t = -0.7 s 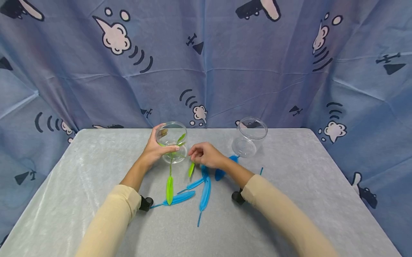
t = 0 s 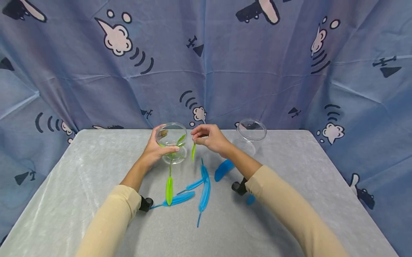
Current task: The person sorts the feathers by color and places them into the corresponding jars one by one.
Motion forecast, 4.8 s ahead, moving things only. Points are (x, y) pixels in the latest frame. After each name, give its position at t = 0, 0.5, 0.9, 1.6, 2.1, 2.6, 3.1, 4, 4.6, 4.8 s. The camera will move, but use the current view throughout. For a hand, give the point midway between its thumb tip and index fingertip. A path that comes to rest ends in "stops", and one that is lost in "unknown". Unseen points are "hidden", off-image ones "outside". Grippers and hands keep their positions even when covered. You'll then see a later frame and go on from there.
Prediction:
small green feather: (194, 151) (182, 135) (180, 131) (177, 135) hidden hidden hidden hidden hidden hidden
right hand: (199, 138) (196, 128) (192, 123) (188, 126) (184, 130) (195, 129) (199, 151) (183, 171) (177, 176) (176, 178)

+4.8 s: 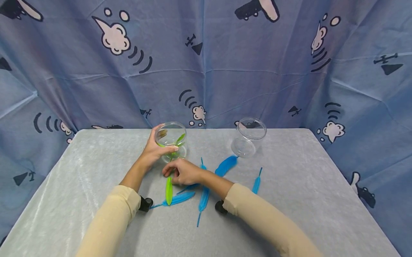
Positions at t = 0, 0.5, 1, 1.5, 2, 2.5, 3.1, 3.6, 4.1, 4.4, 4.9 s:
large green feather: (169, 188) (169, 189) (168, 189) (179, 178) (191, 155) (188, 135) (181, 128) (173, 134) stops
right hand: (176, 177) (175, 177) (175, 176) (186, 165) (199, 144) (201, 125) (193, 118) (182, 125) (177, 130) (179, 131) (211, 124)

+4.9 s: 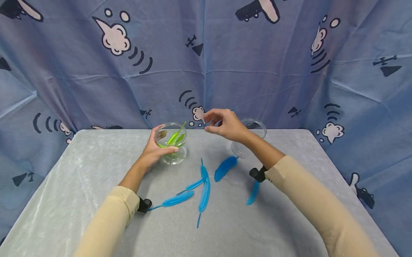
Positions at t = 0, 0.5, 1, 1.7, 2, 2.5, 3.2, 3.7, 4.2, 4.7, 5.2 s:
long blue feather: (177, 199) (177, 199) (177, 199) (177, 199) (177, 199) (177, 199) (180, 199) (180, 198) (191, 180) (213, 149) (226, 131)
left hand: (177, 136) (177, 136) (176, 136) (174, 134) (177, 135) (189, 177) (184, 197) (185, 195) (198, 179) (219, 150) (233, 132)
right hand: (212, 124) (256, 115) (260, 127) (264, 129) (262, 131) stops

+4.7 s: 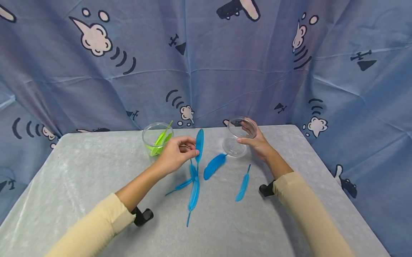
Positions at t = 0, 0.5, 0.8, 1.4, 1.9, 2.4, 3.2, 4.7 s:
long blue feather: (200, 147) (212, 129) (217, 119) (226, 116) (237, 123) (240, 128) (242, 131) (242, 131)
left hand: (206, 148) (218, 130) (224, 121) (232, 117) (241, 123) (244, 125) (233, 131) (200, 161)

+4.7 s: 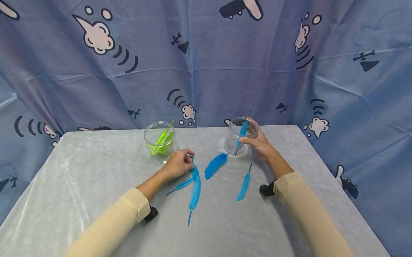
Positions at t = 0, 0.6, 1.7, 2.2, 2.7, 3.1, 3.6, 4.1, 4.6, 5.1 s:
short blue feather: (195, 171) (197, 169) (208, 147) (224, 135) (233, 125) (235, 122) (241, 127) (242, 132) (236, 147) (236, 147)
left hand: (202, 160) (202, 157) (213, 139) (224, 129) (234, 119) (238, 117) (244, 123) (246, 125) (240, 127) (222, 148)

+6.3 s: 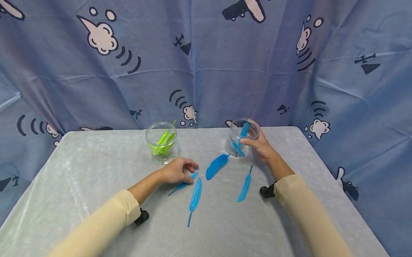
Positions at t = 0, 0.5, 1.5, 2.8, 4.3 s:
slim blue feather: (186, 183) (186, 183) (204, 160) (233, 119) (243, 130)
left hand: (202, 175) (202, 175) (215, 151) (232, 114) (245, 124)

